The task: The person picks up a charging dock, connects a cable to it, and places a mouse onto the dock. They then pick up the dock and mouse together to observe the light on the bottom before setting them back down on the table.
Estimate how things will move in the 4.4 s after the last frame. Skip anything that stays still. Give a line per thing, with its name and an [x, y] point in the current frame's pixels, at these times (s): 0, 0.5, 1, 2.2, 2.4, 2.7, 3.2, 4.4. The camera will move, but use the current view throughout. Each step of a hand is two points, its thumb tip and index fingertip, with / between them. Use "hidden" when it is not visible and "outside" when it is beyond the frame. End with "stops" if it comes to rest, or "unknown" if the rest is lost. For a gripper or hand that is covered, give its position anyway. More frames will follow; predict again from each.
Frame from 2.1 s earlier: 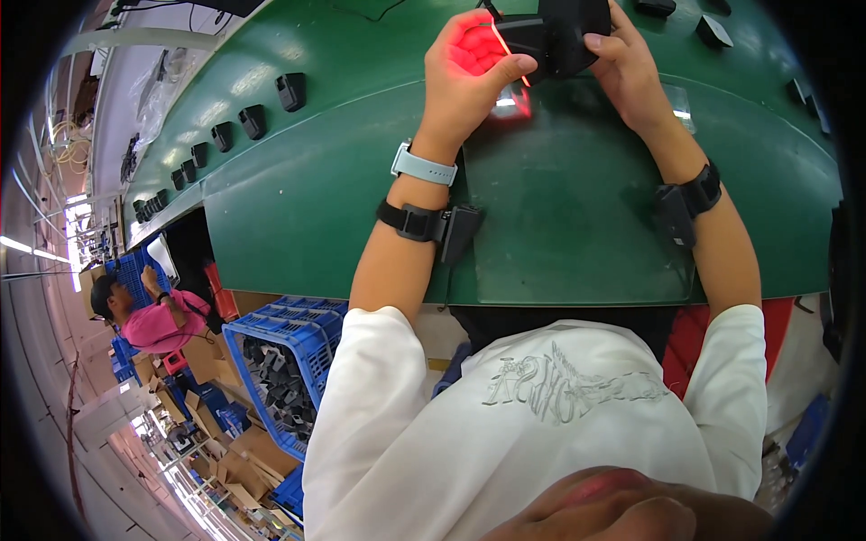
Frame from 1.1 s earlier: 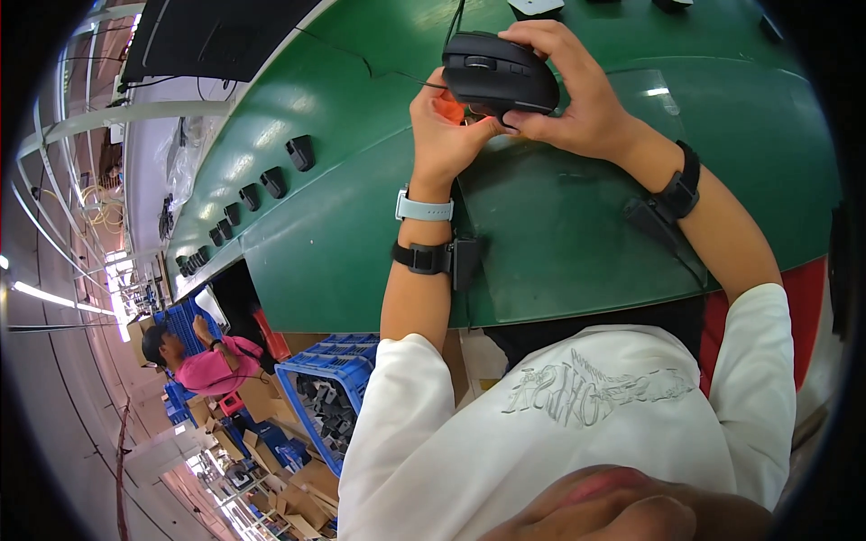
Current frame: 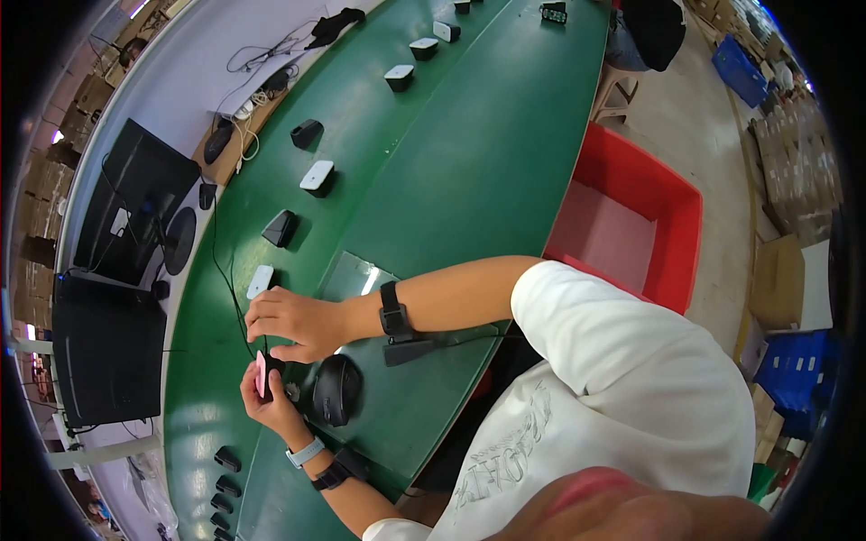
black charging dock with white base: [267, 375] [274, 376] [277, 372] [278, 374] [278, 368] [270, 382] [243, 439] [228, 454]
black charging dock with white base: [262, 281] [262, 281] [262, 281] [262, 281] [262, 281] [262, 281] [262, 281] [260, 357]
left hand: [268, 371]/[256, 364] [279, 374]/[266, 366] [283, 370]/[269, 365] [281, 370]/[271, 362] [294, 371]/[267, 358] [278, 389]/[255, 380] [233, 437]/[233, 438] [277, 366]/[244, 349]
right hand: [280, 358]/[262, 347] [282, 361]/[282, 352] [283, 358]/[281, 351] [288, 356]/[291, 351] [286, 356]/[285, 350] [281, 362]/[276, 352] [287, 363]/[291, 355] [278, 333]/[283, 332]

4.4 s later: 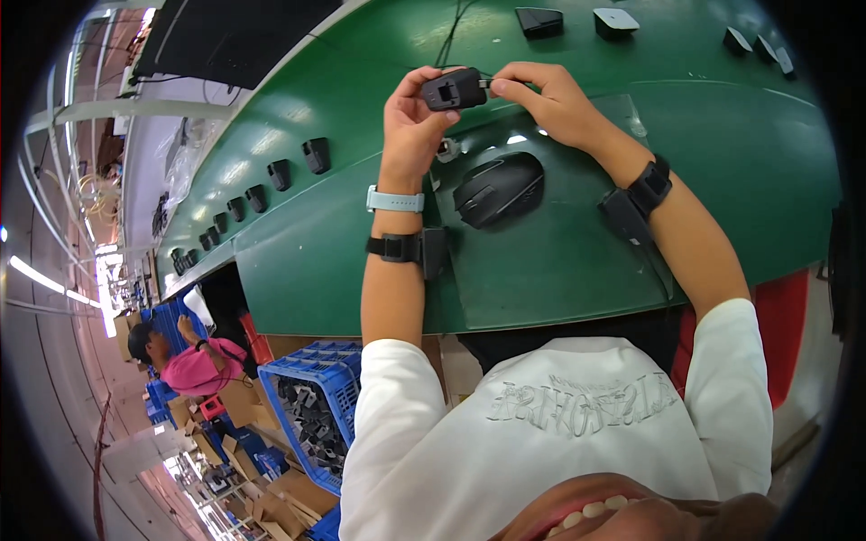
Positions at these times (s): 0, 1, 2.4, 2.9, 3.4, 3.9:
black computer mouse: [499, 189] [499, 189] [508, 76] [491, 73] [473, 86] [496, 198]
black charging dock with white base: [453, 91] [463, 110] [444, 100] [461, 91] [449, 111] [447, 94]
thin black charging cable: [460, 66] [473, 66] [350, 84] [410, 62] [385, 73] [450, 27]
left hand: [459, 114]/[438, 71] [455, 129]/[439, 95] [468, 103]/[440, 65] [485, 116]/[456, 70] [476, 118]/[451, 76] [469, 102]/[444, 86]
right hand: [498, 87]/[497, 91] [480, 108]/[484, 114] [510, 77]/[489, 38] [502, 116]/[522, 41] [492, 120]/[487, 49] [524, 212]/[482, 177]

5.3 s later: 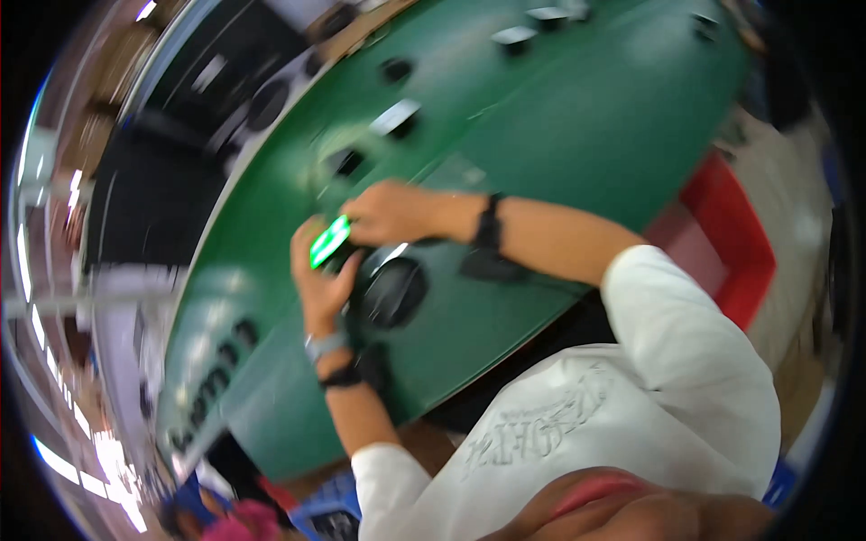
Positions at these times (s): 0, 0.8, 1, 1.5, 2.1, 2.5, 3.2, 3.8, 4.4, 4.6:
black computer mouse: [394, 292] [394, 292] [394, 292] [394, 292] [394, 292] [394, 292] [386, 283] [357, 195] [332, 220] [336, 217]
black charging dock with white base: [333, 243] [256, 300] [248, 314] stops
black charging dock with white base: [344, 161] [344, 161] [344, 161] [312, 202] [326, 233] [328, 234] [289, 246] [327, 227] [336, 244] [333, 245]
thin black charging cable: hidden [334, 206] [333, 205] [346, 202] [327, 198] [326, 198] [290, 219] [260, 239] [283, 234] [287, 222]
left hand: [355, 252]/[329, 227] [245, 297]/[245, 308] [286, 225]/[265, 214] [309, 202]/[302, 185] [336, 235]/[325, 212] [348, 234]/[330, 212] [281, 248]/[290, 224] [364, 232]/[311, 208] [359, 240]/[334, 215] [355, 246]/[332, 224]
right hand: [355, 235]/[356, 221] [353, 252]/[361, 244] [354, 247]/[366, 240] [351, 200]/[358, 203] [358, 209]/[365, 208] [358, 211]/[364, 210] [413, 292]/[369, 267] [356, 195]/[334, 176] [353, 242]/[328, 179] [353, 238]/[326, 186]

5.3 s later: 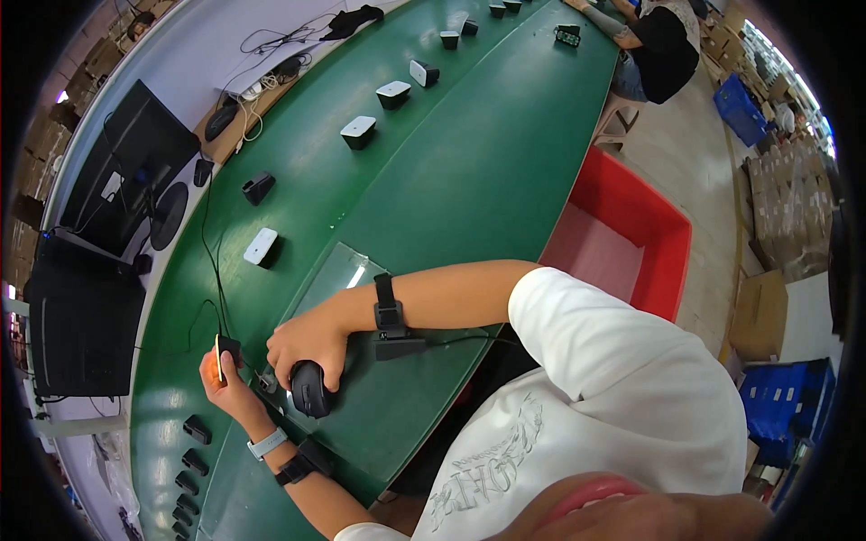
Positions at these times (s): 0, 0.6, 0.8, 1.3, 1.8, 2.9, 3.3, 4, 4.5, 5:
black computer mouse: [310, 387] [316, 383] [316, 383] [316, 383] [316, 383] [316, 383] [316, 383] [316, 383] [318, 386] [271, 298]
black charging dock with white base: [226, 357] [247, 363] [250, 361] [248, 361] [219, 391] [195, 430] stops
black charging dock with white base: [262, 248] [262, 248] [262, 248] [262, 248] [262, 248] [209, 353] [233, 364] [238, 369] [203, 391] [214, 392]
thin black charging cable: [207, 302] [236, 306] [236, 308] [238, 319] [226, 320] [233, 314] [236, 314] [233, 314] [194, 342] [197, 351]
left hand: [221, 355]/[216, 349] [245, 359]/[237, 352] [251, 361]/[242, 353] [262, 364]/[243, 348] [245, 379]/[220, 369] [229, 348]/[195, 332] [263, 357]/[225, 342] [274, 354]/[240, 334] [219, 367]/[211, 350] [233, 365]/[214, 343]
right hand: [327, 389]/[294, 389] [261, 341]/[257, 329] [263, 346]/[261, 336] [263, 345]/[266, 340] [262, 333]/[263, 325] [248, 312]/[253, 320] [262, 328]/[269, 325] [270, 327]/[273, 321] [347, 381]/[296, 384] [262, 272]/[236, 287]

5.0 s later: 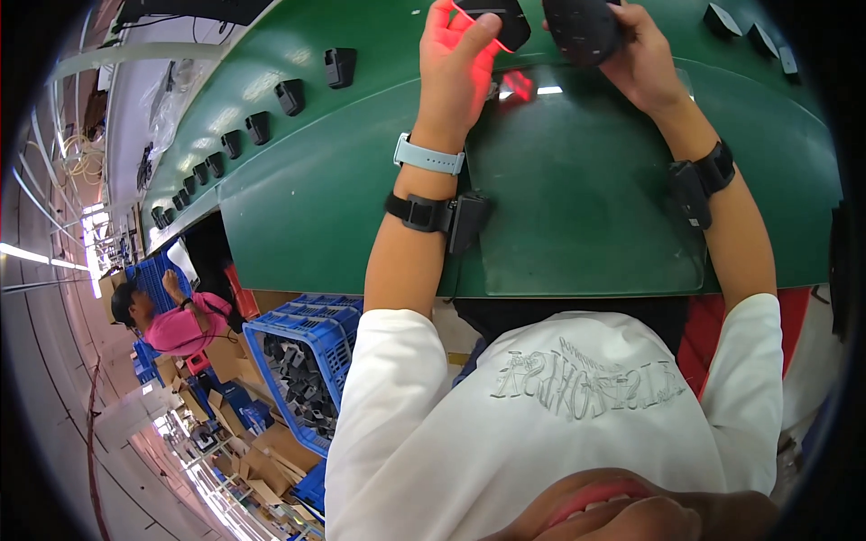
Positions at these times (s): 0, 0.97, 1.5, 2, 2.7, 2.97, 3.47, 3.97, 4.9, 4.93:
black computer mouse: [585, 27] [565, 21] [558, 74] [561, 128] stops
black charging dock with white base: [494, 20] [512, 59] [466, 9] [494, 33] [524, 46] [537, 48] [540, 46] [540, 45] [532, 41] [529, 43]
thin black charging cable: outside [427, 7] outside outside outside outside outside outside outside outside
left hand: [495, 30]/outside [544, 76]/[512, 22] [465, 9]/outside [520, 43]/[492, 23] [553, 67]/[524, 19] [567, 71]/[543, 20] [569, 72]/[542, 19] [565, 66]/[541, 19] [549, 57]/[539, 27] [548, 59]/[536, 29]
right hand: [604, 2]/outside [553, 86]/outside [576, 99]/[543, 39] [557, 69]/[554, 41] [543, 47]/outside [554, 47]/outside [556, 39]/outside [556, 36]/outside [578, 37]/[567, 22] [575, 40]/[565, 27]

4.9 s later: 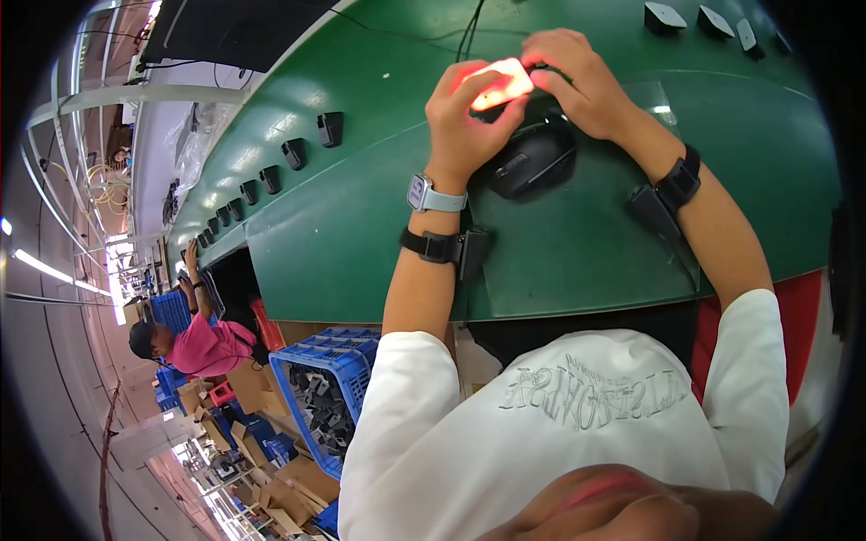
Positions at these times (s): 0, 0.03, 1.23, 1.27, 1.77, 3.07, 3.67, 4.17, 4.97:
black computer mouse: [530, 160] [530, 160] [530, 160] [530, 160] [530, 160] [530, 160] [530, 160] [530, 160] [554, 62]
black charging dock with white base: [499, 87] [497, 89] [375, 114] [371, 118] hidden hidden hidden hidden hidden
black charging dock with white base: hidden hidden outside outside outside [481, 69] [480, 72] [493, 81] [441, 75]
thin black charging cable: [487, 31] [482, 38] [474, 52] [478, 52] [498, 65] [519, 60] [521, 62] [532, 62] hidden
left hand: [520, 97]/[504, 71] [519, 99]/[502, 73] [370, 97]/[360, 106] [364, 102]/[350, 111] [482, 9]/outside [446, 46]/[483, 54] [434, 45]/[486, 60] [456, 60]/[485, 71] [440, 62]/[453, 44]
right hand: [543, 73]/[532, 60] [542, 76]/[531, 65] [513, 78]/[518, 82] [511, 80]/[516, 85] [508, 106]/[518, 112] [528, 63]/[532, 62] [521, 65]/[524, 66] [529, 60]/[533, 63] [577, 61]/[534, 45]

